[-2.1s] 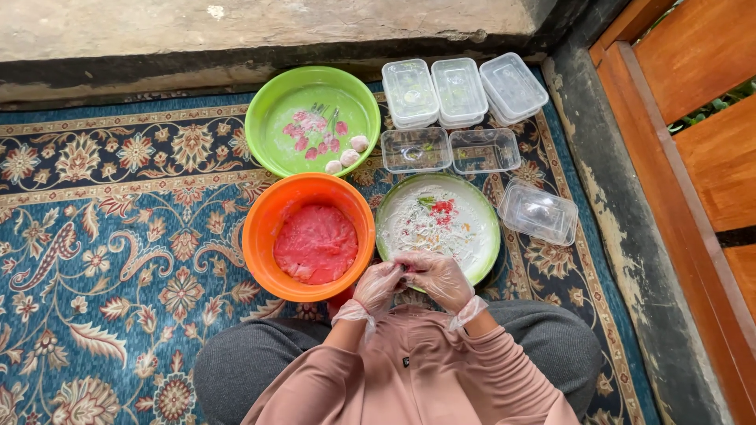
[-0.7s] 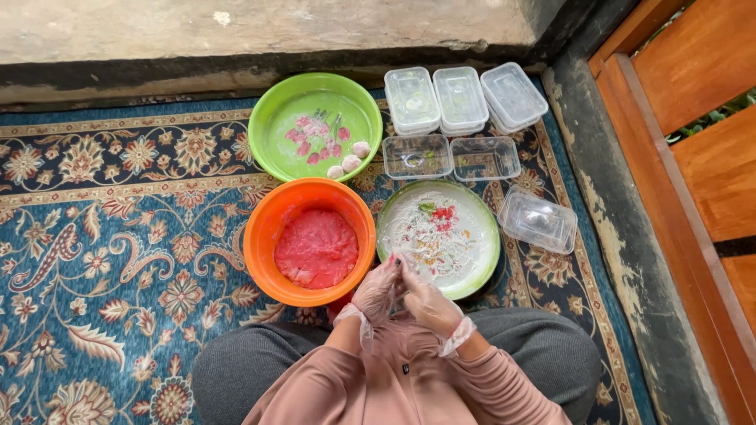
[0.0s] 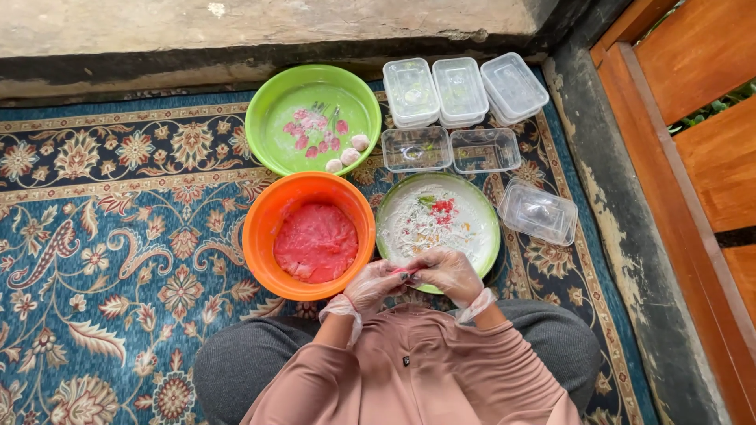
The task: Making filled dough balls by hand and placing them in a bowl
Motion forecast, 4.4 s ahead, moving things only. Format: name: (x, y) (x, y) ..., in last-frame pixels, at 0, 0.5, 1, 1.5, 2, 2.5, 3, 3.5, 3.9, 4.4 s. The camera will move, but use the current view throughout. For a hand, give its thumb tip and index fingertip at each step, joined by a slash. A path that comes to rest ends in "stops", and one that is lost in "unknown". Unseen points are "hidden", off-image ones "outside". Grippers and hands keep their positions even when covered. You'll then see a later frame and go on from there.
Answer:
small pink dough ball: (408, 274) (411, 273) (406, 259) (402, 265) (407, 272) (413, 266) (402, 256) (406, 269) stops
left hand: (412, 274)/(408, 271) (392, 273)/(390, 267) (401, 260)/(405, 252) (405, 260)/(402, 261) (400, 272)/(398, 272) (395, 268)/(397, 265) (413, 261)/(409, 253) (410, 269)/(402, 264) (397, 274)/(393, 269) (395, 268)/(395, 264)
right hand: (409, 279)/(406, 263) (437, 275)/(436, 262) (421, 279)/(414, 264) (401, 276)/(402, 235) (422, 272)/(419, 261) (433, 262)/(428, 250) (423, 275)/(405, 239) (406, 276)/(400, 258) (429, 272)/(428, 261) (429, 269)/(423, 253)

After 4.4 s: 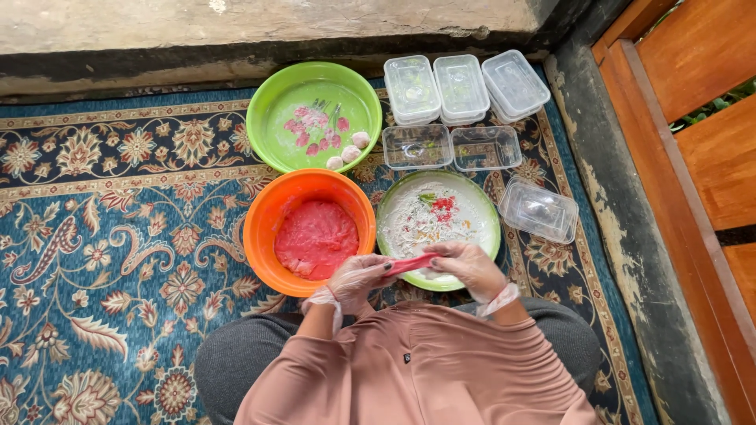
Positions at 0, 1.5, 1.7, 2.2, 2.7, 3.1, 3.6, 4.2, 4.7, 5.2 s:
small pink dough ball: (410, 264) (411, 272) (414, 269) (397, 256) (406, 277) (406, 279) (407, 263) (424, 240) (387, 266) (389, 270)
left hand: (397, 264)/(397, 260) (393, 276)/(392, 271) (394, 272)/(394, 266) (409, 257)/(408, 250) (408, 274)/(406, 261) (401, 283)/(400, 275) (401, 256)/(411, 252) (363, 239)/(406, 244) (360, 238)/(402, 234) (394, 239)/(396, 225)
right hand: (431, 265)/(425, 249) (431, 270)/(430, 258) (436, 269)/(434, 255) (415, 288)/(400, 251) (402, 287)/(396, 268) (423, 278)/(419, 266) (414, 264)/(408, 248) (424, 244)/(425, 225) (397, 274)/(380, 244) (405, 272)/(394, 246)

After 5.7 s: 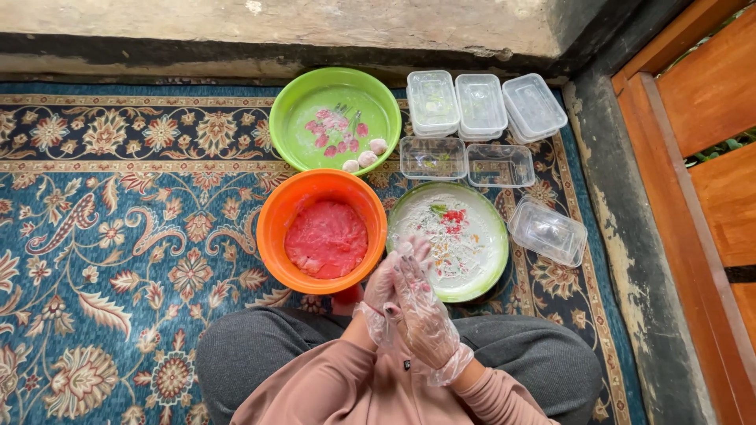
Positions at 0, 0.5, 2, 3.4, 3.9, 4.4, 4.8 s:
left hand: (401, 248)/(412, 236) (388, 246)/(415, 241) (380, 250)/(424, 243) (385, 253)/(420, 243) (358, 234)/(402, 224) (417, 282)/(408, 250) (360, 242)/(409, 234)
right hand: (387, 302)/(395, 264) (388, 309)/(397, 268) (395, 299)/(413, 251) (369, 311)/(378, 263) (386, 319)/(401, 271) (371, 307)/(381, 260) (390, 320)/(402, 276)

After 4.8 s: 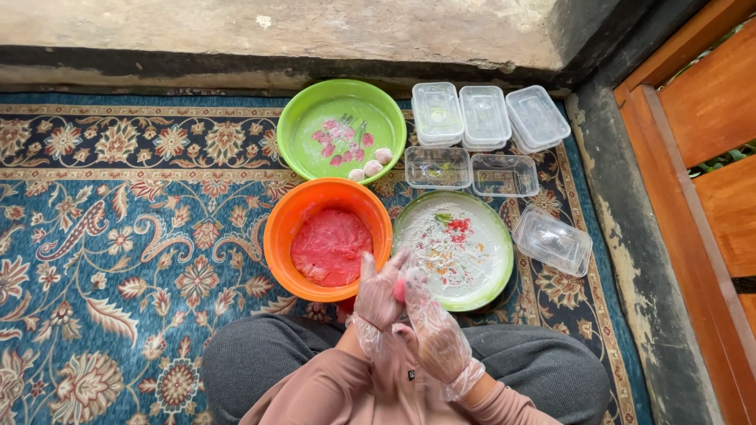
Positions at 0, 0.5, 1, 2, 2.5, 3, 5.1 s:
small pink dough ball: (400, 289) (398, 289) (396, 289) (431, 255) (411, 251) hidden (414, 264)
left hand: (365, 252)/(413, 244) (373, 267)/(414, 260) (371, 255)/(413, 253) (347, 251)/(378, 243) (366, 278)/(366, 252) (341, 262)/(362, 245) (352, 277)/(357, 255)
right hand: (394, 330)/(406, 286) (367, 332)/(373, 287) (390, 315)/(402, 275) (427, 264)/(427, 246) (452, 252)/(457, 224) (398, 271)/(396, 256) (413, 268)/(412, 256)

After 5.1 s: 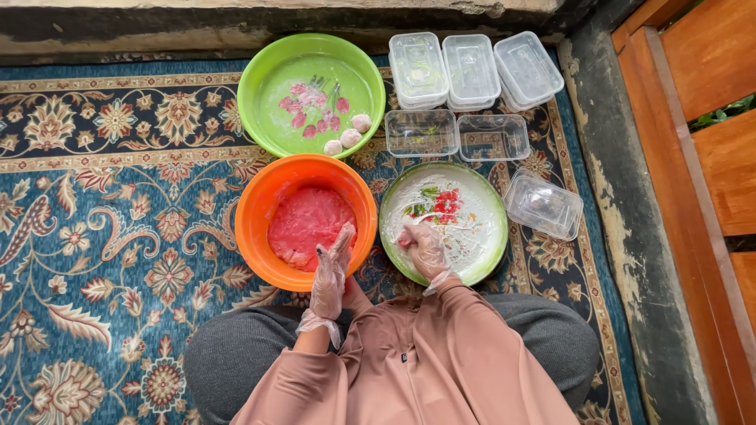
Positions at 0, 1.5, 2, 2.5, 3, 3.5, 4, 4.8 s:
small pink dough ball: (405, 240) (433, 247) (434, 232) (428, 233) (422, 234) (417, 235) (421, 234) (369, 106)
left hand: (341, 262)/(344, 238) (331, 259)/(345, 240) (331, 255)/(347, 235) (332, 249)/(347, 226) (353, 264)/(363, 235) (355, 246)/(341, 212) (349, 232)/(338, 209) (325, 211)/(320, 195)
right hand: (404, 242)/(403, 231) (435, 227)/(431, 223) (427, 230)/(427, 222) (429, 230)/(429, 225) (432, 229)/(427, 225) (443, 212)/(437, 206) (420, 232)/(421, 230) (372, 110)/(367, 110)

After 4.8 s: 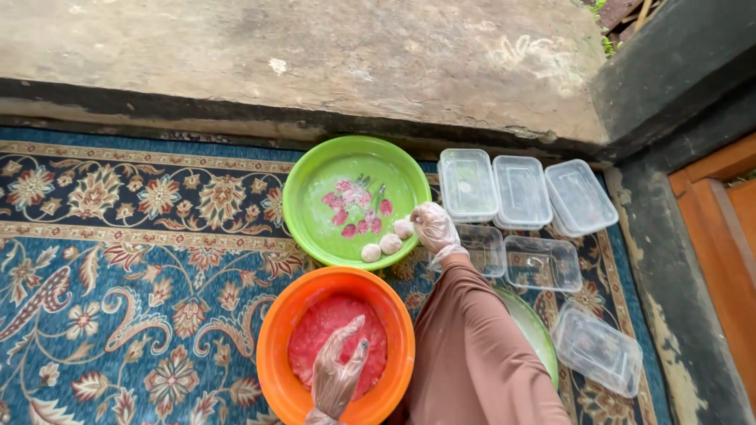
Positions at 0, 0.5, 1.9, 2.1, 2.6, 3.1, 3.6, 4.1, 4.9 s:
pinch of pink dough: hidden hidden hidden hidden hidden (358, 364) (361, 352) (352, 352) (364, 350)
left hand: (363, 341)/(359, 321) (357, 335)/(349, 317) (323, 344)/(317, 330) (318, 344)/(312, 330) (324, 343)/(318, 335) (349, 348)/(351, 356) (352, 343)/(378, 366) (339, 336)/(384, 348) (357, 336)/(372, 336)
right hand: (418, 220)/(413, 220) (406, 214)/(404, 215) (377, 363)/(366, 346) (346, 364)/(346, 318) (357, 357)/(353, 339) (351, 356)/(348, 350) (361, 340)/(351, 335) (355, 344)/(351, 344) (364, 363)/(364, 356)

